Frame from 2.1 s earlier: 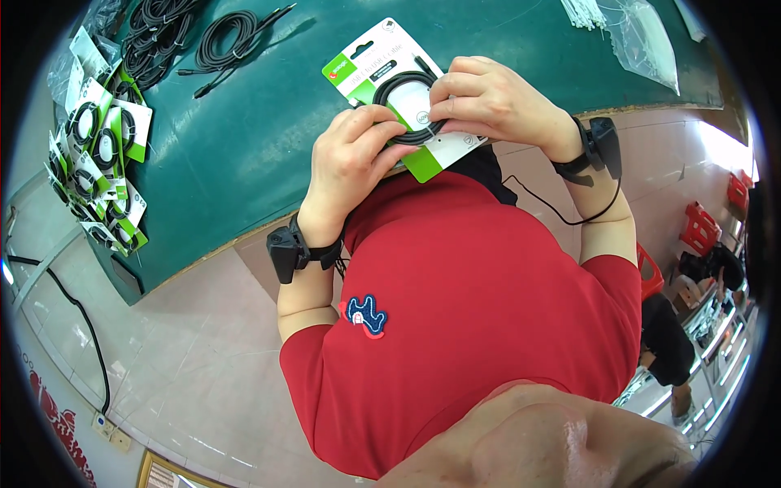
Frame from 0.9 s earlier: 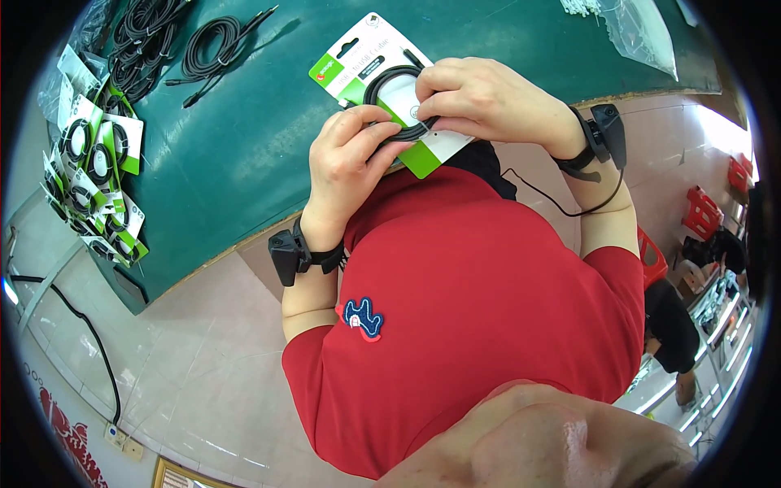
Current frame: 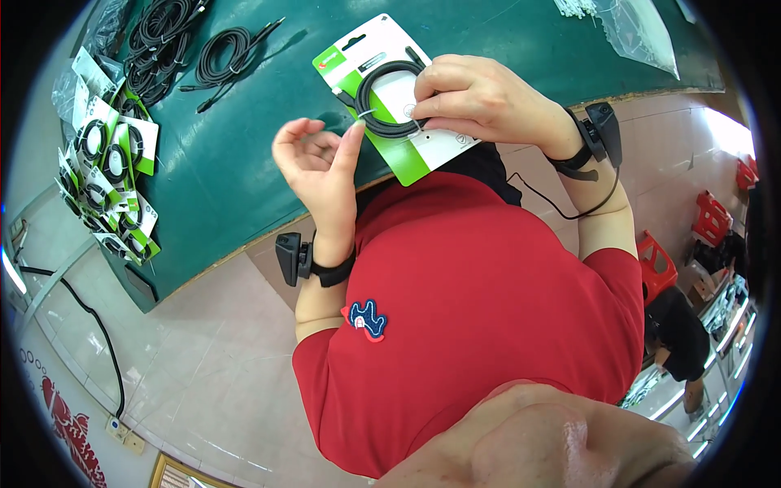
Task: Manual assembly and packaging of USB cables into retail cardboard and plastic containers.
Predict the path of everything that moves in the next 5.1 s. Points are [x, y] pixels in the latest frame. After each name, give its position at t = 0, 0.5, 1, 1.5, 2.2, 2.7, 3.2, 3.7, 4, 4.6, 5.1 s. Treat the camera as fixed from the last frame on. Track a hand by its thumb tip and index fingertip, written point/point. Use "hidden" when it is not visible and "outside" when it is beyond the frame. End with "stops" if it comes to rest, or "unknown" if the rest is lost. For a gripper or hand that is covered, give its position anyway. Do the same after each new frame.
green and white retail card with coiled black cable: [393, 98] [359, 98] [369, 110] [363, 108] [396, 142] [387, 160] [418, 172] [461, 205] [435, 221] [421, 225] [416, 229]
white zip tie: hidden hidden hidden outside [511, 39] [433, 121] [461, 138] [498, 86] [454, 82] [431, 81] [434, 79]
left hand: [347, 126]/[315, 109] [388, 155]/[376, 121] [400, 160]/[392, 132] [393, 157]/[385, 132] [419, 153]/[399, 104] [399, 164]/[393, 141] [424, 170]/[432, 157] [451, 183]/[454, 164] [411, 192]/[415, 173] [406, 196]/[405, 177] [417, 194]/[410, 168]
right hand: [431, 130]/[424, 114] [465, 86]/[459, 73] outside [575, 1]/outside [504, 38]/[498, 36] [443, 123]/[437, 124] [447, 153]/[436, 148] [513, 67]/[504, 65] [466, 57]/[461, 58] [438, 58]/[440, 61] [436, 62]/[438, 65]

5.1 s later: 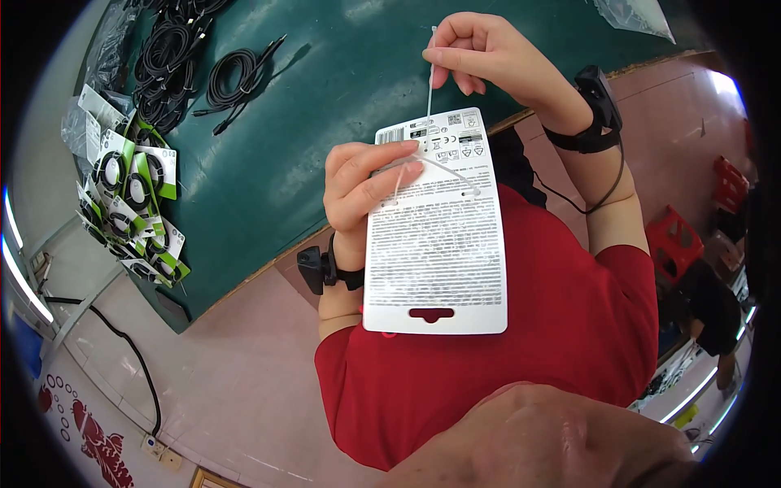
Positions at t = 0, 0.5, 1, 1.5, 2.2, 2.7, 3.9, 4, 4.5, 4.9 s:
green and white retail card with coiled black cable: [436, 226] [311, 125] [322, 96] [338, 94] [349, 89] [334, 115] [361, 88] [361, 86] [356, 85] [366, 82]
white zip tie: [431, 76] [441, 60] [423, 111] [418, 138] hidden hidden hidden hidden [450, 156] [468, 149]
left hand: [431, 191]/[421, 166] [350, 144]/[335, 119] [329, 121]/[341, 88] [340, 125]/[361, 89] [349, 129]/[369, 90] [343, 144]/[350, 112] [356, 128]/[379, 98] [355, 126]/[375, 96] [358, 123]/[354, 92] [375, 123]/[363, 88]
right hand: [430, 59]/[432, 62] [433, 71]/[440, 80] [432, 111]/[426, 107] [427, 136]/[423, 129] [429, 139]/[417, 130] [422, 150]/[408, 140] [435, 141]/[419, 134] [437, 136]/[421, 133] [444, 109]/[425, 79] [418, 120]/[409, 81]

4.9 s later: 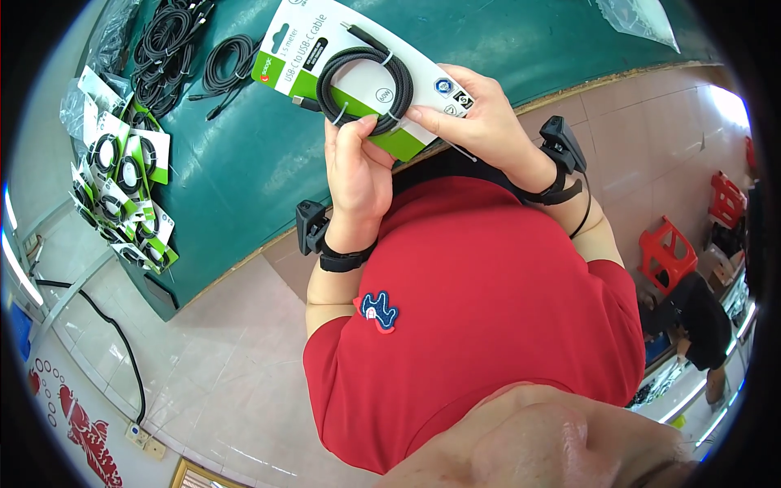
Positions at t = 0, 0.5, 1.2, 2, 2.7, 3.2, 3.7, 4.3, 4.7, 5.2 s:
green and white retail card with coiled black cable: [360, 76] [356, 72] [361, 77] [375, 74] [329, 61] [320, 61] [327, 71] [400, 75] [427, 81] [418, 80]
white zip tie: [459, 149] [451, 140] hidden hidden [374, 90] [359, 93] [351, 98] [423, 105] [416, 129] [407, 155]
left hand: [366, 117]/[357, 82] [365, 121]/[357, 83] [353, 114]/[356, 83] [370, 112]/[369, 84] [374, 108]/[347, 84] [359, 109]/[337, 89] [352, 105]/[344, 86] [365, 120]/[337, 100] [378, 121]/[359, 99] [369, 119]/[351, 97]
right hand: [409, 116]/[404, 77] [413, 109]/[404, 83] [438, 139]/[427, 135] [447, 128]/[433, 122] [379, 83]/[375, 74] [371, 89]/[359, 80] [363, 89]/[358, 85] [417, 74]/[404, 105] [420, 84]/[403, 106] [407, 113]/[397, 116]

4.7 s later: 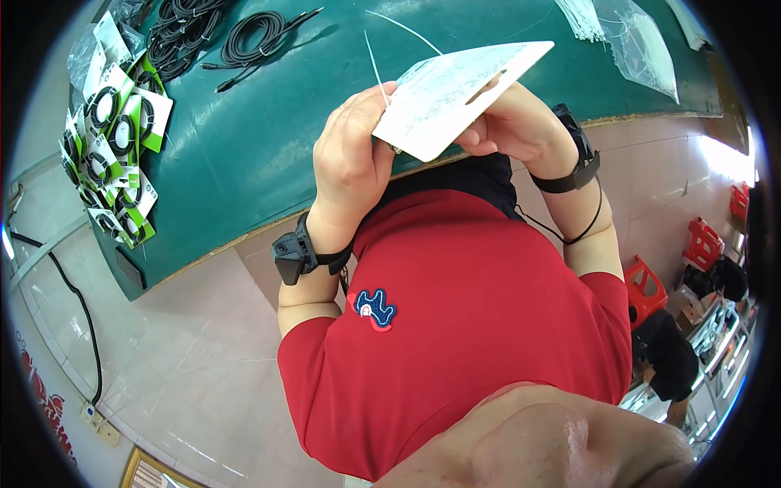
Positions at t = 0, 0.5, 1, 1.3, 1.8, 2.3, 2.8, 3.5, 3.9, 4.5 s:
green and white retail card with coiled black cable: [454, 95] [445, 92] [381, 73] [382, 72] [380, 73] [379, 73] [378, 72] [396, 72] [414, 83] [415, 89]
white zip tie: [440, 137] [425, 161] [436, 126] [432, 122] [417, 97] [418, 92] [409, 102] [410, 109] [414, 116] [419, 122]
left hand: [396, 124]/[388, 98] [389, 121]/[381, 94] [382, 106]/[382, 93] [386, 103]/[389, 92] [382, 100]/[387, 92] [381, 99]/[385, 90] [379, 98]/[385, 90] [369, 100]/[392, 89] [372, 103]/[401, 92] [379, 114]/[405, 93]
right hand: [453, 96]/[432, 113] [433, 120]/[421, 122] [444, 145]/[441, 138] [440, 146]/[439, 137] [429, 106]/[429, 100] [429, 104]/[429, 96] [427, 109]/[427, 104] [445, 129]/[433, 102] [449, 121]/[437, 94] [449, 122]/[449, 103]

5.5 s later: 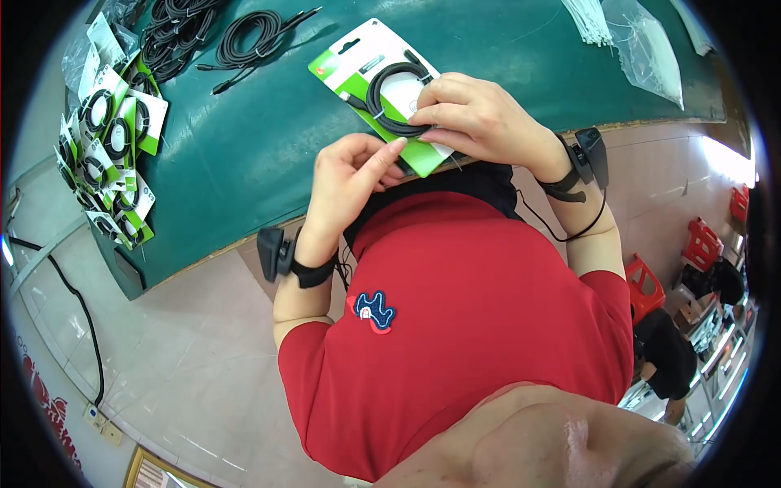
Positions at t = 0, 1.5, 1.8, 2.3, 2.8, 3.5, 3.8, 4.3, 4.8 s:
green and white retail card with coiled black cable: [390, 95] [389, 96] [399, 91] [343, 110] [38, 168] [99, 107] stops
white zip tie: [454, 160] [430, 126] [433, 119] [378, 152] hidden hidden hidden hidden hidden
coiled black USB cable: [250, 39] [250, 39] [250, 39] [250, 39] [250, 39] [258, 32] [250, 35] [257, 70] [418, 152]
left hand: [399, 151]/[396, 150] [379, 106]/[364, 82] [362, 118]/[296, 92] [332, 147]/[322, 120] [49, 183]/[53, 164] [270, 56]/[265, 40] [258, 61]/[251, 49] [267, 108]/[268, 88] [402, 135]/[407, 134]
right hand: [432, 136]/[418, 117] [404, 76]/[400, 66] [413, 68]/[408, 59] [421, 74]/[411, 45] [514, 71]/[513, 67] [477, 95]/[477, 93] [478, 95]/[480, 94] [453, 101]/[452, 96] [444, 101]/[426, 90]

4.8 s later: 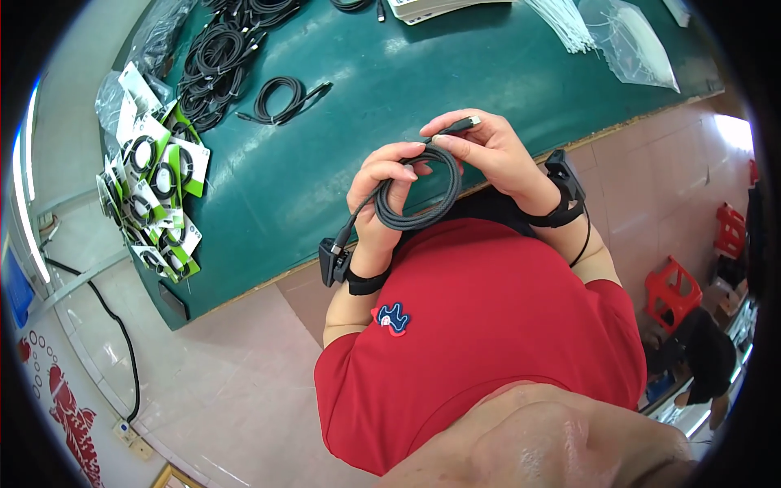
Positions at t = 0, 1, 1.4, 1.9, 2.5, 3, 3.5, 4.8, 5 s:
coiled black USB cable: [417, 187] [410, 136] [421, 141] [415, 151] [424, 153] [424, 134] [421, 137] [569, 61] [576, 61]
left hand: [406, 174]/[409, 173] [371, 141]/[389, 138] [372, 137]/[384, 120] [380, 122]/[397, 121] [376, 127]/[395, 125] [370, 140]/[409, 171] [379, 119]/[395, 160] [401, 12]/outside [388, 30]/[404, 12]
right hand: [438, 140]/[423, 132] [461, 101]/[425, 101] [451, 102]/[418, 94] [429, 123]/[400, 118] [443, 99]/[449, 152] [462, 81]/[443, 124] [480, 163]/[469, 131] [554, 103]/[555, 80] [559, 97]/[561, 76]

